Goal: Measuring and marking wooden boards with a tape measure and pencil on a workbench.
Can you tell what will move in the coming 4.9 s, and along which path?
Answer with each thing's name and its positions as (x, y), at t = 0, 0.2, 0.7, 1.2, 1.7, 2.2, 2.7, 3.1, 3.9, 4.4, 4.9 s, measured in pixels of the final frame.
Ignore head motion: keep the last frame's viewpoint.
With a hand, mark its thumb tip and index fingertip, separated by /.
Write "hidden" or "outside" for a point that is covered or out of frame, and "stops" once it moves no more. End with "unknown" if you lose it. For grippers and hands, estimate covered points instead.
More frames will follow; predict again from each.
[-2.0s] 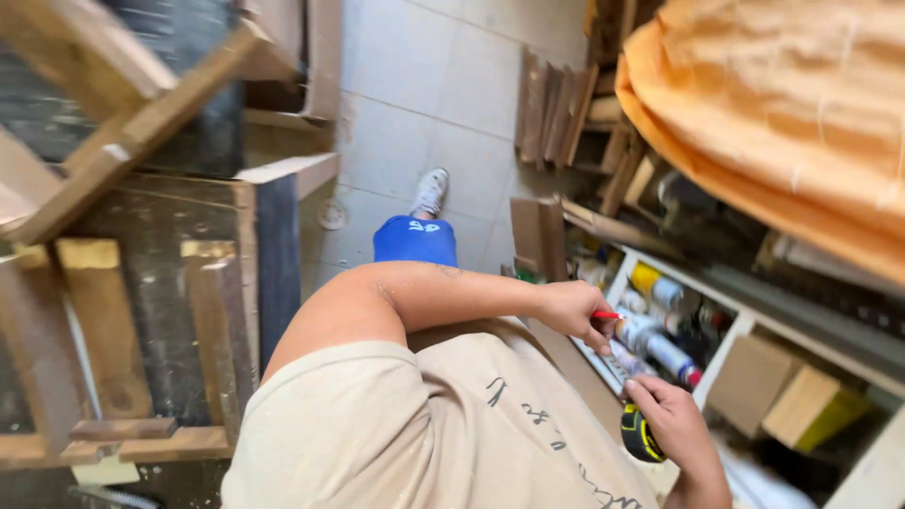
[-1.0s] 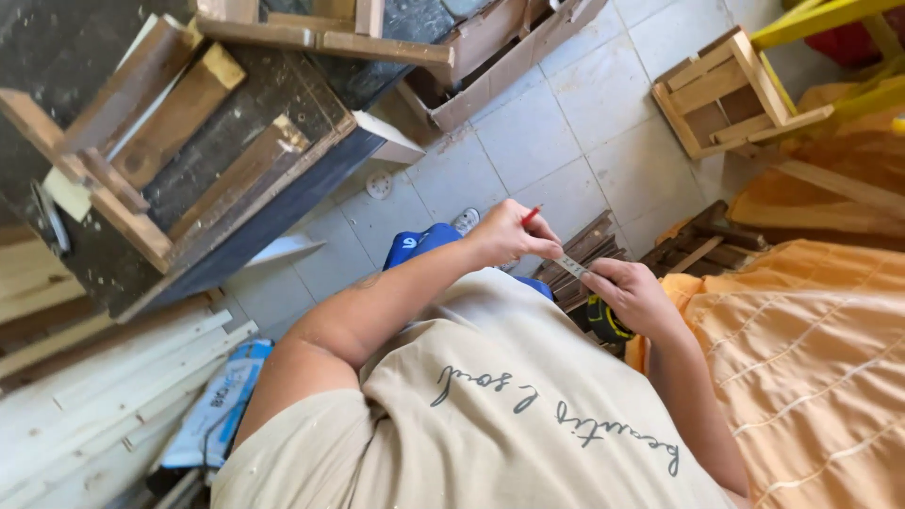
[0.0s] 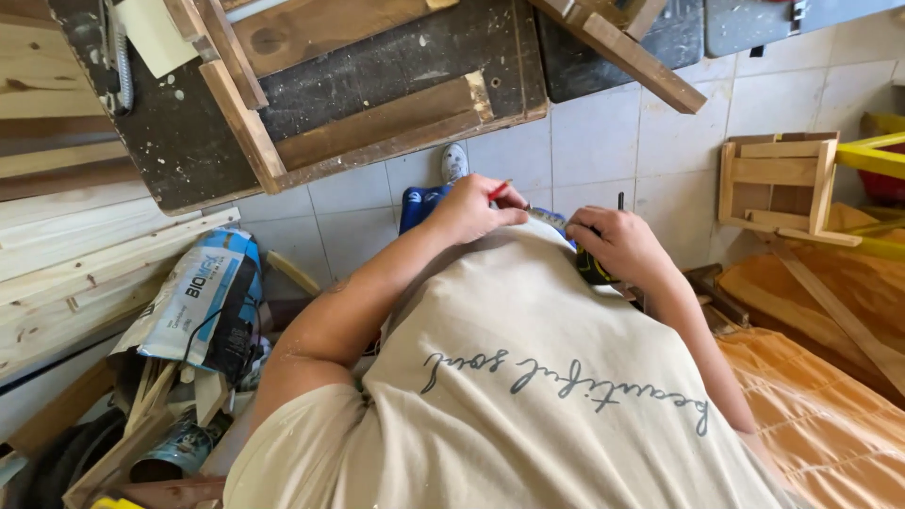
black and yellow tape measure: (593, 264) (563, 220) (552, 159) (492, 179) (420, 133) (317, 160) (320, 171) (346, 160) (410, 148) (403, 153) (416, 151)
red pencil: (498, 191) (453, 173) (499, 156) (485, 135) (449, 94) (347, 116) (347, 134) (374, 120) (445, 114) (450, 118) (459, 110)
left hand: (530, 217)/(526, 211) (491, 195)/(489, 186) (546, 154)/(529, 135) (503, 137)/(491, 159) (445, 101)/(422, 119) (363, 127)/(330, 139) (353, 138)/(340, 160) (379, 129)/(362, 150) (437, 112)/(422, 117) (447, 127)/(426, 125) (436, 116)/(432, 118)
right hand: (571, 228)/(574, 235) (553, 184)/(553, 196) (549, 118)/(537, 132) (535, 111)/(525, 121) (482, 111)/(480, 93) (488, 98)/(490, 92) (482, 122)/(483, 90) (481, 119)/(474, 100) (488, 113)/(471, 102) (491, 113)/(472, 100) (491, 111)/(474, 94)

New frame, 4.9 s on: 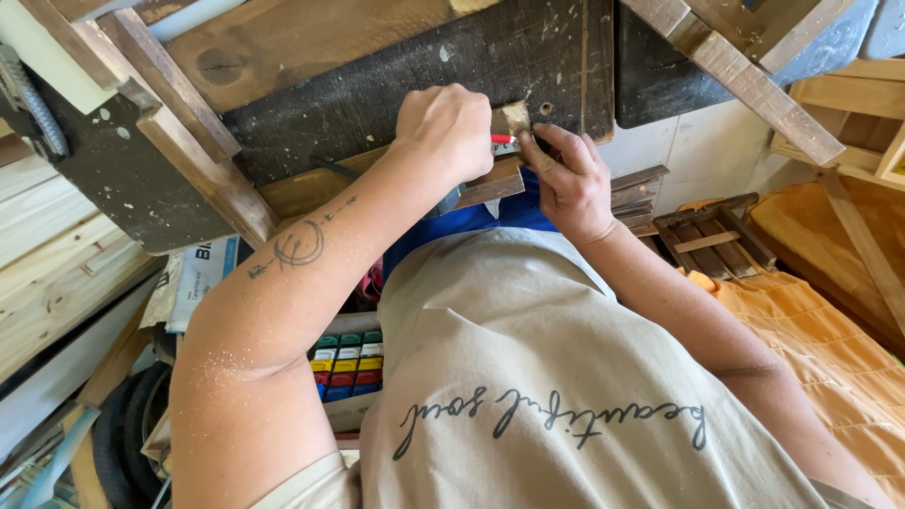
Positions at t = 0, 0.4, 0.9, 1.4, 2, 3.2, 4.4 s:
black and yellow tape measure: (447, 202) (454, 203) stops
right hand: (546, 151)/(526, 131) (531, 154)/(535, 135) (531, 152)/(531, 132) (533, 151)/(530, 131) (534, 151)/(530, 131) (523, 141)/(532, 130) (522, 136)/(530, 129)

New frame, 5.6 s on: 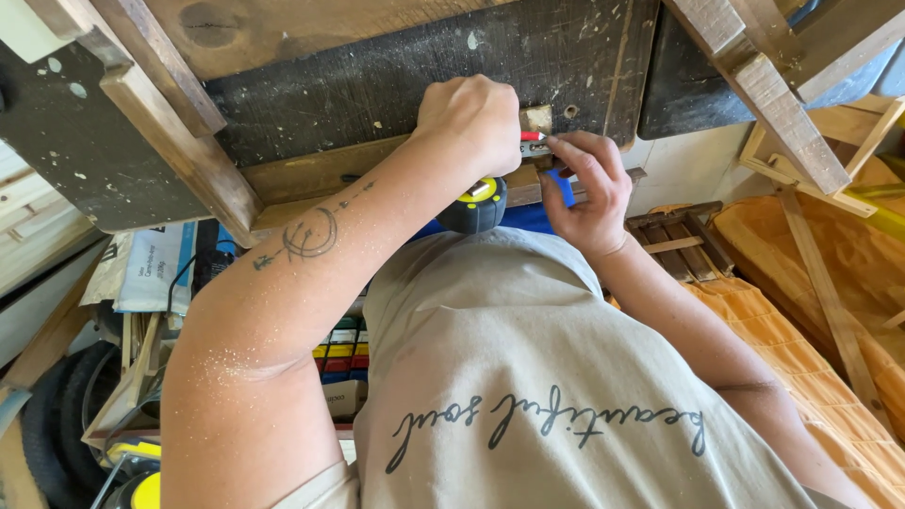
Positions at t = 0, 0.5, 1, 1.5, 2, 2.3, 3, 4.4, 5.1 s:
black and yellow tape measure: (474, 204) (472, 203) (473, 202) (393, 215) (382, 223) (376, 219) (358, 211) (373, 196) (369, 194)
red pencil: (532, 137) (527, 134) (527, 131) (437, 151) (425, 150) (418, 149) (408, 165) (519, 79) (464, 140)
left hand: (497, 146)/(495, 137) (489, 139)/(490, 138) (498, 153)/(492, 139) (425, 179)/(405, 167) (418, 165)/(407, 172) (417, 165)/(408, 174) (402, 161)/(385, 164) (499, 138)/(543, 78) (492, 149)/(492, 150)
right hand: (548, 170)/(550, 142) (554, 182)/(537, 151) (535, 178)/(522, 154) (533, 155)/(531, 155) (559, 133)/(566, 121) (549, 200)/(567, 179) (350, 240)/(421, 176) stops

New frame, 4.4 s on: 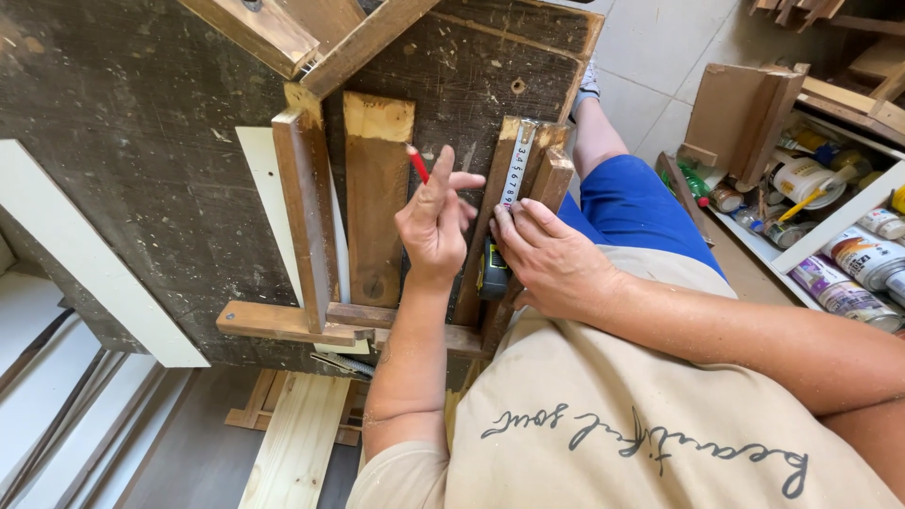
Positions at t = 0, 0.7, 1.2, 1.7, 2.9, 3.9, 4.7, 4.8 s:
red pencil: (420, 167) (474, 198) (481, 195) (482, 195) (481, 196) (493, 148) (439, 176) (458, 189)
left hand: (454, 199)/(432, 140) (498, 175)/(495, 178) (505, 166)/(499, 172) (504, 166)/(499, 172) (500, 166)/(499, 173) (508, 150)/(520, 146) (460, 182)/(477, 135) (479, 183)/(490, 151)

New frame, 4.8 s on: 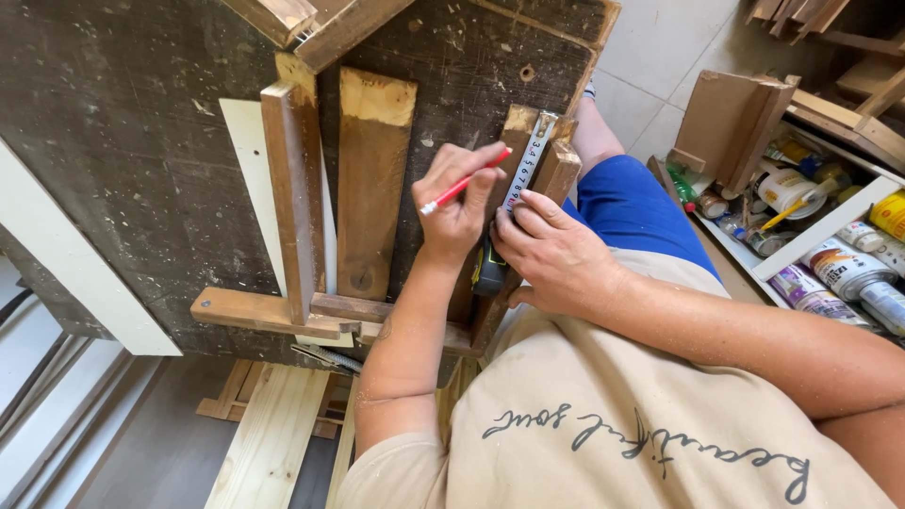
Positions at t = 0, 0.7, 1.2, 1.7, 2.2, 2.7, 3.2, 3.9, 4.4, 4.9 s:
red pencil: (465, 181) (468, 264) (443, 254) (499, 193) (503, 188) (502, 188) (501, 188) (502, 187) (462, 230) (456, 256)
left hand: (489, 175)/(501, 143) (486, 271)/(491, 252) (477, 234)/(489, 191) (516, 171)/(517, 172) (516, 166)/(518, 167) (515, 164)/(518, 167) (513, 163)/(515, 168) (517, 163)/(517, 168) (503, 234)/(489, 219) (494, 268)/(475, 244)
right hand: (513, 306)/(497, 229) (519, 306)/(497, 224) (517, 306)/(503, 231) (507, 307)/(503, 235) (508, 307)/(511, 240) (508, 307)/(510, 241) (508, 307)/(509, 239) (511, 307)/(509, 239) (521, 310)/(507, 233) (566, 171)/(581, 146)

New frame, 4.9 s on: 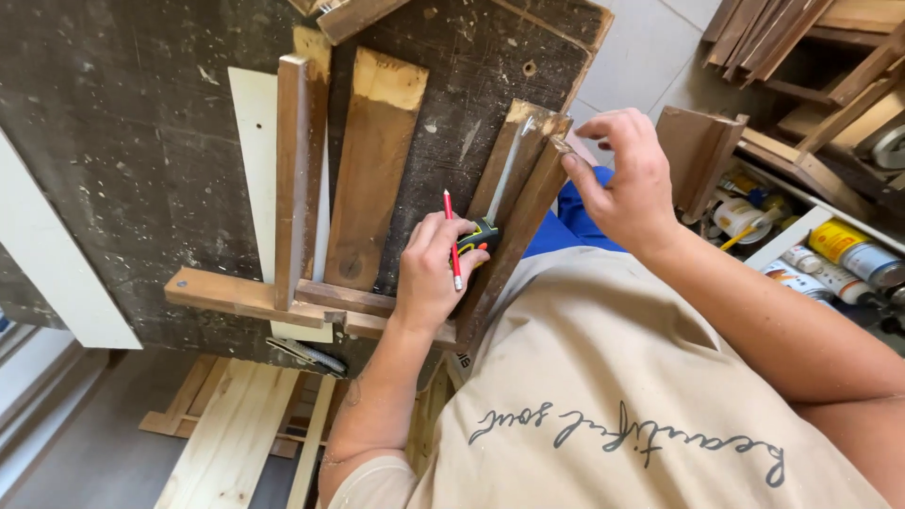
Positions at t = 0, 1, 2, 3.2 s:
black and yellow tape measure: (477, 238) (167, 312) hidden hidden
red pencil: (452, 240) (134, 364) (139, 348) (278, 317)
brown wooden frame with slats: (363, 219) (367, 237) (381, 238) (384, 245)
left hand: (488, 253)/(472, 228) (147, 326)/(139, 347) (119, 352)/(125, 335) (364, 297)/(291, 320)
right hand: (562, 159)/(576, 136) (496, 230)/(498, 216) (535, 202)/(554, 179) (469, 329)/(459, 323)

